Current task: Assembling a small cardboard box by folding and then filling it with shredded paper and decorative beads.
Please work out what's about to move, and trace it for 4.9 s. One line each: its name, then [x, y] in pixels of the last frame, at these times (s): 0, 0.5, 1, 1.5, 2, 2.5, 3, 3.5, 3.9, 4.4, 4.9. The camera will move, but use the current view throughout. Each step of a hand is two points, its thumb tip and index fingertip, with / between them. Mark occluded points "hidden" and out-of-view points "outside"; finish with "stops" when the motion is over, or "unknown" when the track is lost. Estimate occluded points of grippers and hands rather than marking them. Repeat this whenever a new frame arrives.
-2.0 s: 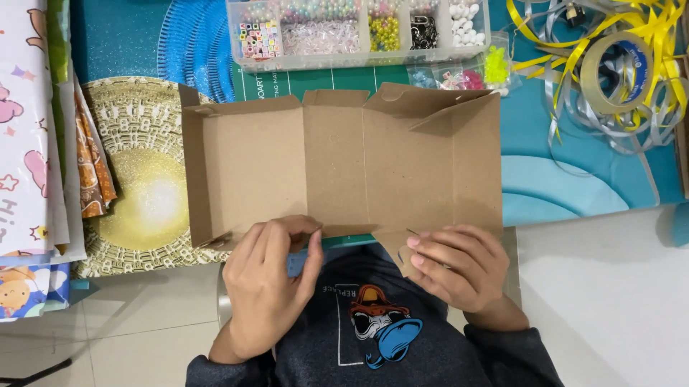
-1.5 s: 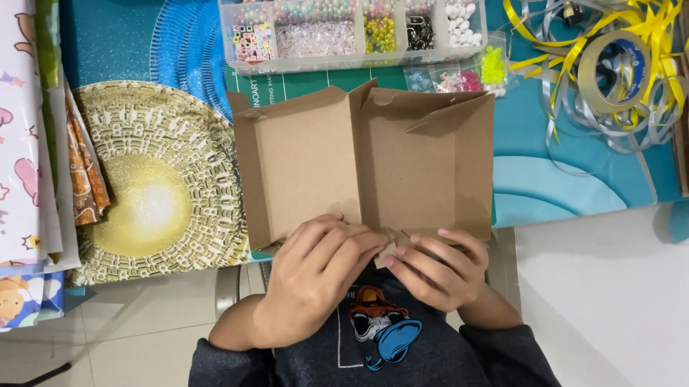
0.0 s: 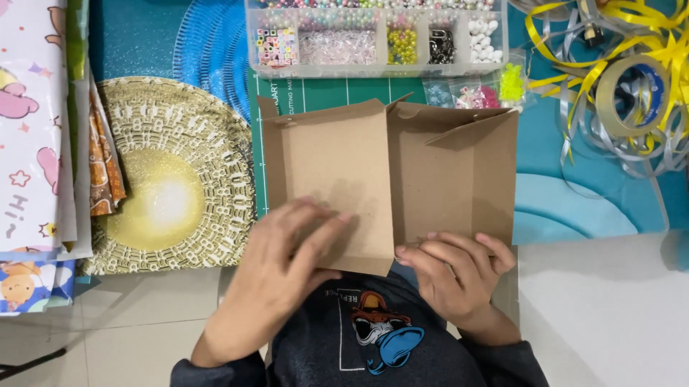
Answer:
brown cardboard clamshell box: [390, 183] [394, 186] [391, 187] [389, 186] [395, 184] [395, 184] [400, 181] stops
left hand: [339, 265]/[343, 218] [284, 267]/[285, 255] [272, 270]/[289, 260] [279, 263]/[292, 253] [282, 274]/[295, 254] [288, 279]/[279, 274] [290, 265]/[283, 262] [293, 264]/[284, 264] [290, 264]/[288, 256] [288, 261]/[289, 255] [299, 273]/[267, 250]
right hand: [404, 246]/[403, 252] [340, 303]/[328, 274] [300, 285]/[301, 283] [302, 282]/[299, 288] [294, 271]/[299, 265] [299, 274]/[302, 267] [306, 270]/[300, 267] [305, 266]/[300, 264] [306, 274]/[301, 270] [309, 269]/[299, 259] [307, 266]/[307, 264]

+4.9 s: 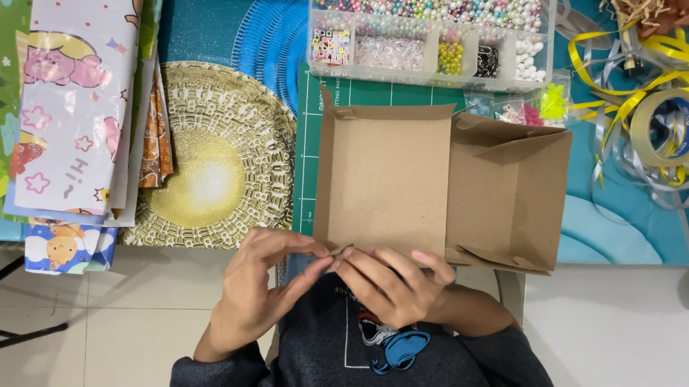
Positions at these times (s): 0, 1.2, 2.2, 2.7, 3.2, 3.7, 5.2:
brown cardboard clamshell box: [445, 187] [447, 189] [447, 188] [449, 197] [446, 168] [477, 180] [476, 123]
left hand: [330, 266]/[306, 239] [331, 270]/[314, 244] [329, 266]/[323, 249] [351, 297]/[312, 202] [347, 237]/[284, 143] [418, 225]/[378, 159] [422, 218]/[423, 201]
right hand: [340, 259]/[340, 257] [341, 267]/[347, 273] [346, 267]/[350, 258] [354, 282]/[350, 268] [525, 237]/[538, 222] [498, 24]/[490, 14] [605, 188]/[636, 180]

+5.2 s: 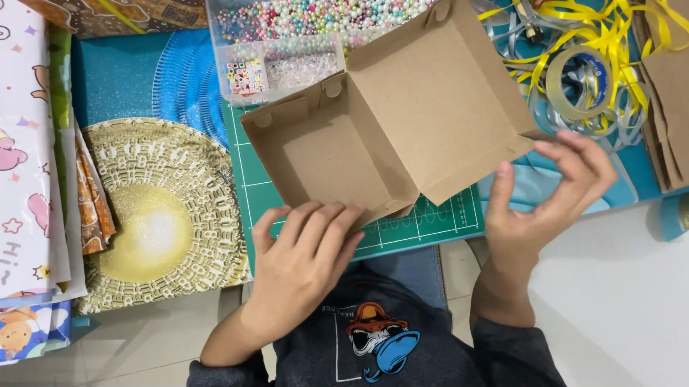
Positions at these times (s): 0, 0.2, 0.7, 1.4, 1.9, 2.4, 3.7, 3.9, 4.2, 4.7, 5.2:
brown cardboard clamshell box: [384, 127] [378, 131] [392, 130] [381, 135] [382, 137] [383, 140] [389, 144] [389, 142] [385, 139] stops
left hand: [359, 225]/[354, 210] [357, 217]/[373, 211] [360, 251]/[369, 258] [373, 229]/[382, 216] [390, 216]/[398, 202] [384, 210]/[384, 217] [391, 213]/[383, 219] [390, 215]/[384, 218] [387, 216]/[383, 217] [389, 216]/[392, 212] [390, 208]/[380, 215]
right hand: [510, 161]/[534, 148] [409, 222]/[422, 195] [440, 167]/[439, 180] [402, 224]/[393, 210] [403, 219]/[407, 228] [406, 233]/[405, 229] [402, 228]/[404, 242] [402, 231]/[406, 242] [407, 231]/[404, 243] [405, 224]/[400, 236] [403, 225]/[399, 234]

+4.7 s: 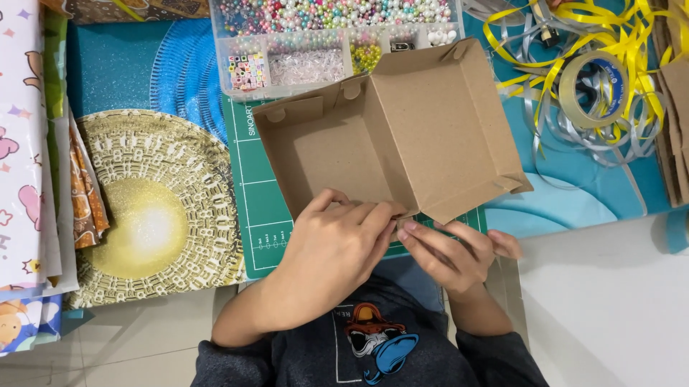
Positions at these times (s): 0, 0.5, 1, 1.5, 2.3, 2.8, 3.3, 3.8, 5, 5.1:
left hand: [394, 218]/[396, 215] [395, 210]/[385, 216] [381, 216]/[387, 211] [405, 220]/[395, 211] [394, 209]/[385, 214] [399, 213]/[389, 218] [399, 206]/[393, 198] [404, 213]/[400, 205] stops
right hand: [409, 227]/[403, 238] [408, 228]/[403, 237] [403, 215]/[403, 231] [399, 238]/[400, 236] [406, 234]/[404, 234] [406, 228]/[405, 228] [404, 227]/[401, 228] [406, 224]/[399, 233] [415, 230]/[405, 246] [418, 230]/[405, 245]

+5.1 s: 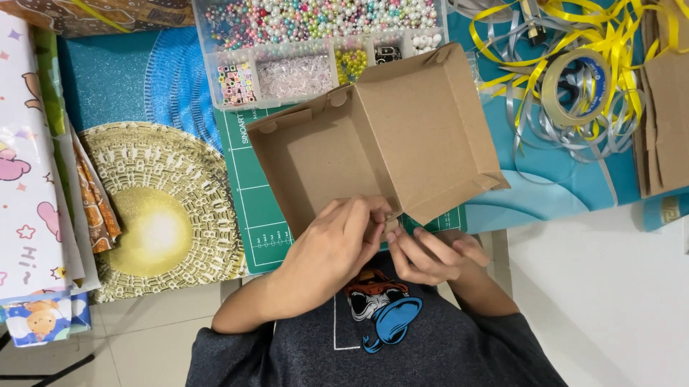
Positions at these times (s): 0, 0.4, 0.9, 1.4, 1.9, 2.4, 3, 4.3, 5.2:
left hand: [382, 222]/[383, 216] [385, 219]/[386, 202] [391, 233]/[381, 208] [380, 232]/[381, 208] [381, 224]/[384, 206] [381, 219]/[381, 212] [323, 269]/[317, 230] [320, 266]/[322, 231] [315, 250]/[301, 244]
right hand: [403, 227]/[391, 240] [396, 227]/[394, 237] [390, 233]/[398, 226] [378, 236]/[399, 210] [389, 225]/[402, 207] [397, 201]/[404, 216] [355, 239]/[340, 237] [330, 270]/[320, 246] [319, 257]/[325, 255]

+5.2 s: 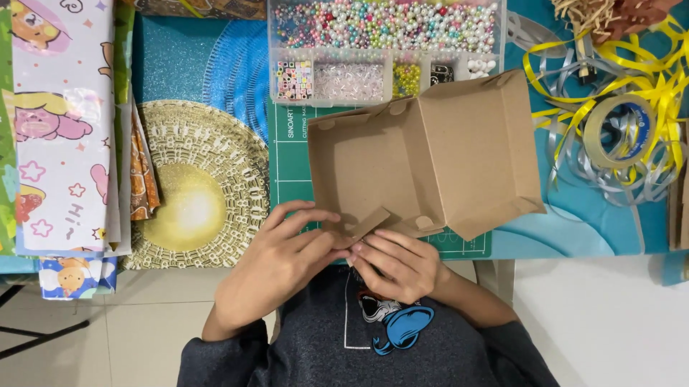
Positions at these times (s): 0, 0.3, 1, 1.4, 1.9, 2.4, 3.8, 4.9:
brown cardboard clamshell box: [426, 161] [426, 159] [429, 160] [427, 162] [394, 169] [385, 171] [371, 172] [370, 170]
left hand: [350, 253]/[337, 246] [349, 259]/[343, 250] [359, 270]/[351, 247] [353, 256]/[338, 250] [386, 287]/[366, 246] [484, 244]/[480, 242] [444, 232]/[462, 236] [439, 241]/[453, 245]
right hand: [350, 261]/[355, 260] [352, 261]/[357, 260] [367, 248]/[361, 242] [359, 243]/[353, 242] [494, 263]/[520, 233] [492, 235]/[490, 230] [462, 248]/[473, 246] [466, 240]/[474, 246]

